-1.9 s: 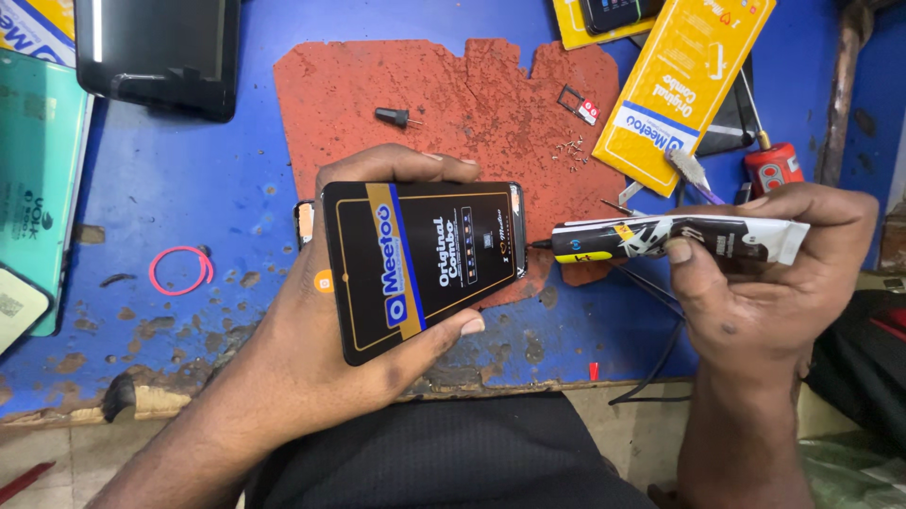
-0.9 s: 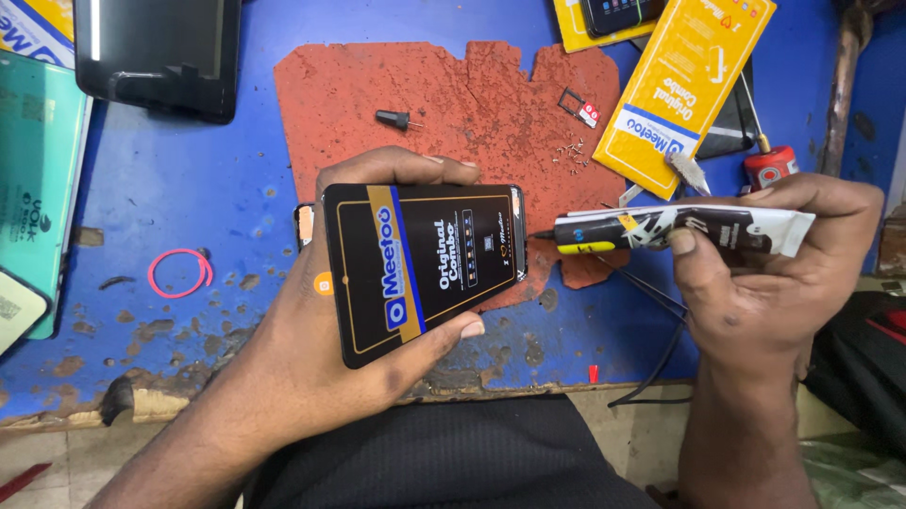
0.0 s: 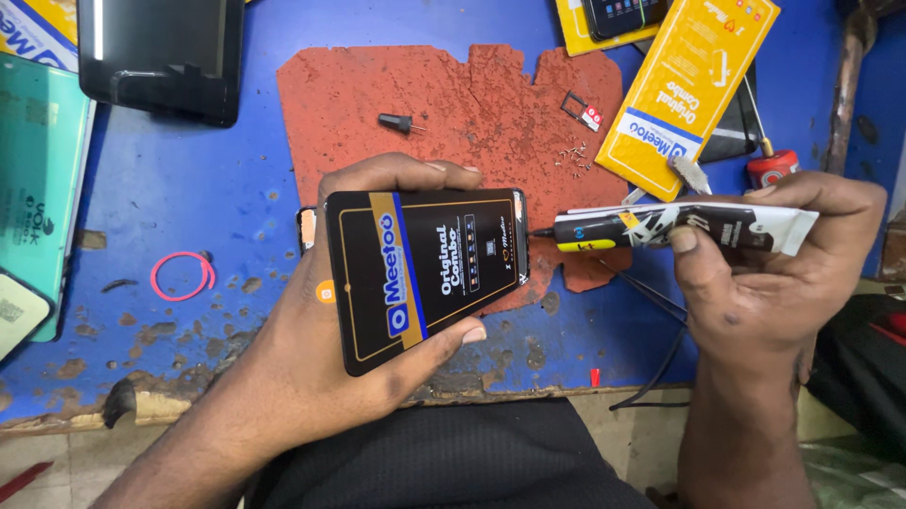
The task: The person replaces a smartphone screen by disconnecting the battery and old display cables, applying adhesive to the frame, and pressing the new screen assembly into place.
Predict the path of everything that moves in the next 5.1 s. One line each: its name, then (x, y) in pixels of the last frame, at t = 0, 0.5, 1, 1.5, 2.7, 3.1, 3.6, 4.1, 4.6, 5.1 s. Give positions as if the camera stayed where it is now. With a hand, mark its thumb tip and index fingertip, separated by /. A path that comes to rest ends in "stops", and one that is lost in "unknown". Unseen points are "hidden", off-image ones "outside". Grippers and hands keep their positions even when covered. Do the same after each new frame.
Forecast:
black and yellow glue tube: (679, 228) (676, 221) (676, 213) (675, 210) (678, 197) (679, 193) (608, 59) (464, 48) stops
thin metal blade: (633, 199) (633, 199) (633, 199) (633, 199) (633, 199) (633, 199) (633, 199) (633, 199) (633, 199) (601, 226)
right hand: (686, 236)/(776, 211) (682, 223)/(774, 197) (682, 222)/(773, 202) (683, 216)/(775, 193) (687, 214)/(779, 187) (694, 209)/(780, 176) (666, 54)/(666, 14) (661, 177)/(682, 166) (643, 287)/(648, 262) (666, 204)/(676, 191)

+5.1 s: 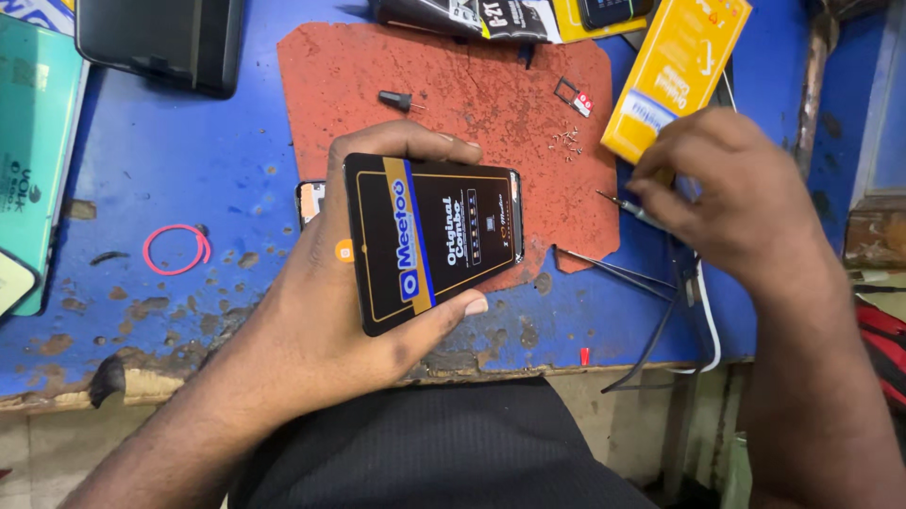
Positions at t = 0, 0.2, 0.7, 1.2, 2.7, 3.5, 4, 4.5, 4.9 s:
thin metal blade: (588, 205) (574, 216) (543, 241) (535, 252) (557, 208) (532, 261) (539, 260) (589, 222) (593, 217)
left hand: (476, 303)/(436, 149) (475, 303)/(437, 150) (475, 305)/(434, 145) (476, 304)/(436, 146) (474, 311)/(433, 151) (477, 303)/(441, 152) (477, 306)/(441, 151) (481, 309)/(441, 154) (494, 306)/(455, 152)
right hand: (650, 185)/(660, 171) (702, 134)/(744, 102) (591, 229)/(578, 222) (585, 233)/(550, 226) (615, 196)/(587, 181) (566, 292)/(551, 260) (573, 265)/(565, 249) (629, 231)/(619, 221) (545, 281)/(567, 175)

